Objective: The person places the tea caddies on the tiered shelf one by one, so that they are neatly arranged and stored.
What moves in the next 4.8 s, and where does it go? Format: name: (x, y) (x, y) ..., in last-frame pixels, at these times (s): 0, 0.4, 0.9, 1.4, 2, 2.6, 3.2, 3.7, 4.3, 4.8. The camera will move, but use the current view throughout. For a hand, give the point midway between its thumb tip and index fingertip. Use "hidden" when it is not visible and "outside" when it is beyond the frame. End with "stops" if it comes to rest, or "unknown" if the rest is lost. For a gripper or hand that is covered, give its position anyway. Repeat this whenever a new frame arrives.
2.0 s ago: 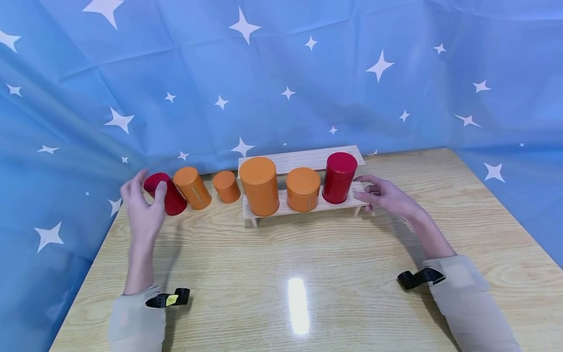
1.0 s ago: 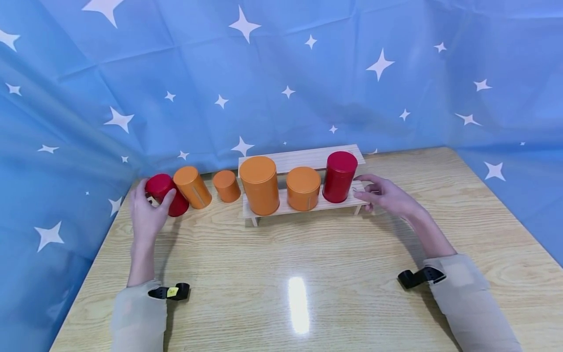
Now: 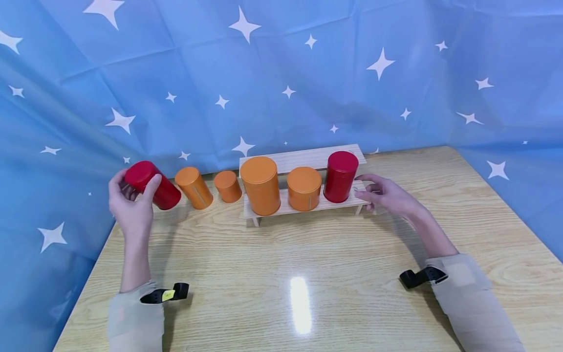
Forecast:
tall red tea caddy: (153, 185) (149, 179) (165, 176) (191, 172) (209, 160) (227, 151) (241, 142) (252, 137) (261, 131) (275, 127)
left hand: (148, 172) (143, 165) (165, 162) (191, 160) (212, 149) (231, 140) (245, 130) (257, 124) (268, 117) (285, 113)

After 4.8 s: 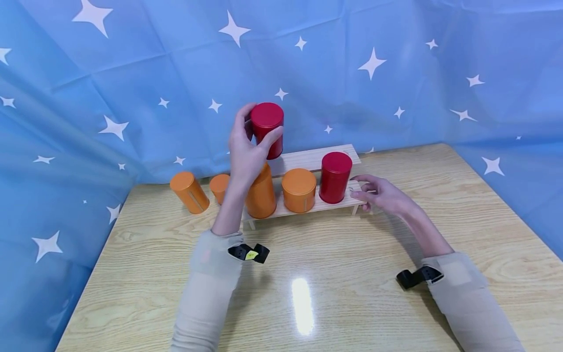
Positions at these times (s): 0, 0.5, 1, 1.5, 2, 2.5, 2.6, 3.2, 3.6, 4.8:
tall red tea caddy: (267, 130) (283, 132) (291, 134) (301, 130) (310, 135) (319, 136) (322, 136) (331, 134) stops
left hand: (277, 115) (292, 116) (301, 117) (310, 114) (320, 118) (329, 119) (331, 120) (341, 120) (338, 117) (284, 129)

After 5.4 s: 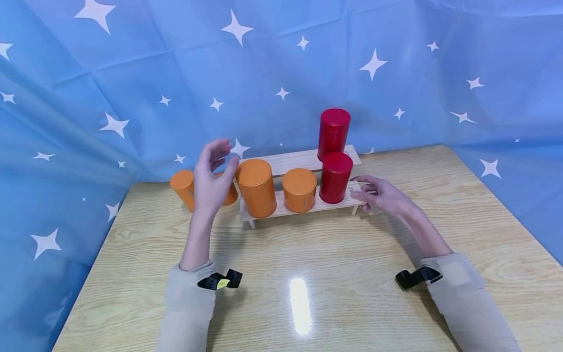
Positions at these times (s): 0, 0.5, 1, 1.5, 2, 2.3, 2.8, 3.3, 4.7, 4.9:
tall slim orange tea caddy: (185, 190) (185, 190) (185, 190) (185, 190) (190, 191) (189, 191) (189, 191) (187, 187) (207, 166) (210, 162)
left hand: (240, 149) (217, 162) (201, 166) (190, 170) (190, 178) (192, 180) (194, 184) (194, 179) (216, 159) (218, 155)

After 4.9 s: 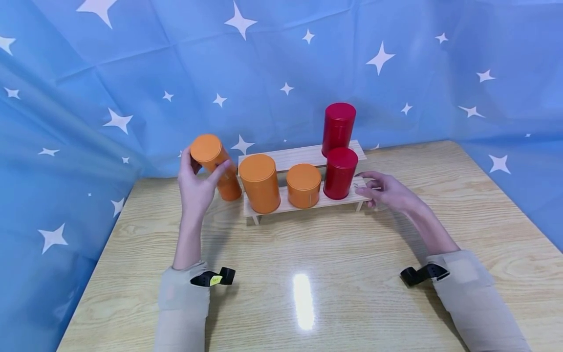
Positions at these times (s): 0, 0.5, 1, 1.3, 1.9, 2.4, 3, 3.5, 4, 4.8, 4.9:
tall slim orange tea caddy: (214, 157) (218, 139) (231, 128) (246, 125) (278, 124) (289, 130) (294, 136) (294, 135) (294, 138) (299, 138) (299, 138)
left hand: (222, 151) (226, 132) (240, 121) (256, 118) (289, 116) (300, 121) (306, 127) (304, 128) (305, 132) stops

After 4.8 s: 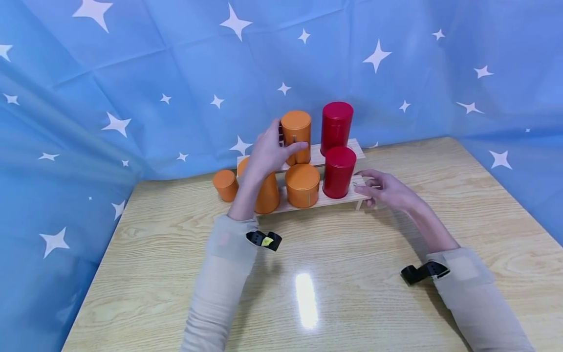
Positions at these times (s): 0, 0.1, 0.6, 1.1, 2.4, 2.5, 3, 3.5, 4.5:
left hand: (304, 131) (305, 132) (300, 118) (285, 117) (236, 152) (235, 153) (229, 163) (229, 170) (233, 180)

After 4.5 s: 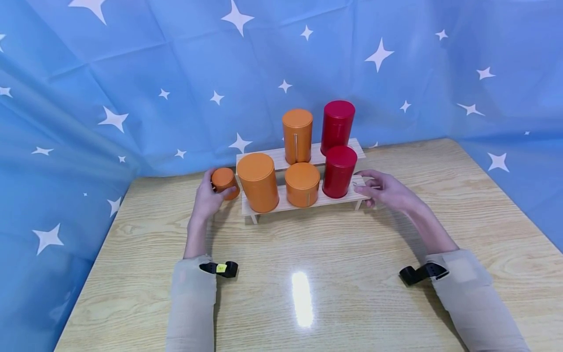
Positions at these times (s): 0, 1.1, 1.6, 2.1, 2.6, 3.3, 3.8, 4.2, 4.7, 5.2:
small orange tea caddy: (225, 183) (219, 173) (216, 162) (223, 155) (227, 155) (238, 150) (245, 146) (252, 144) stops
left hand: (232, 177) (226, 168) (224, 157) (232, 150) (236, 151) (243, 147) (250, 143) (254, 144) (258, 143) (253, 143)

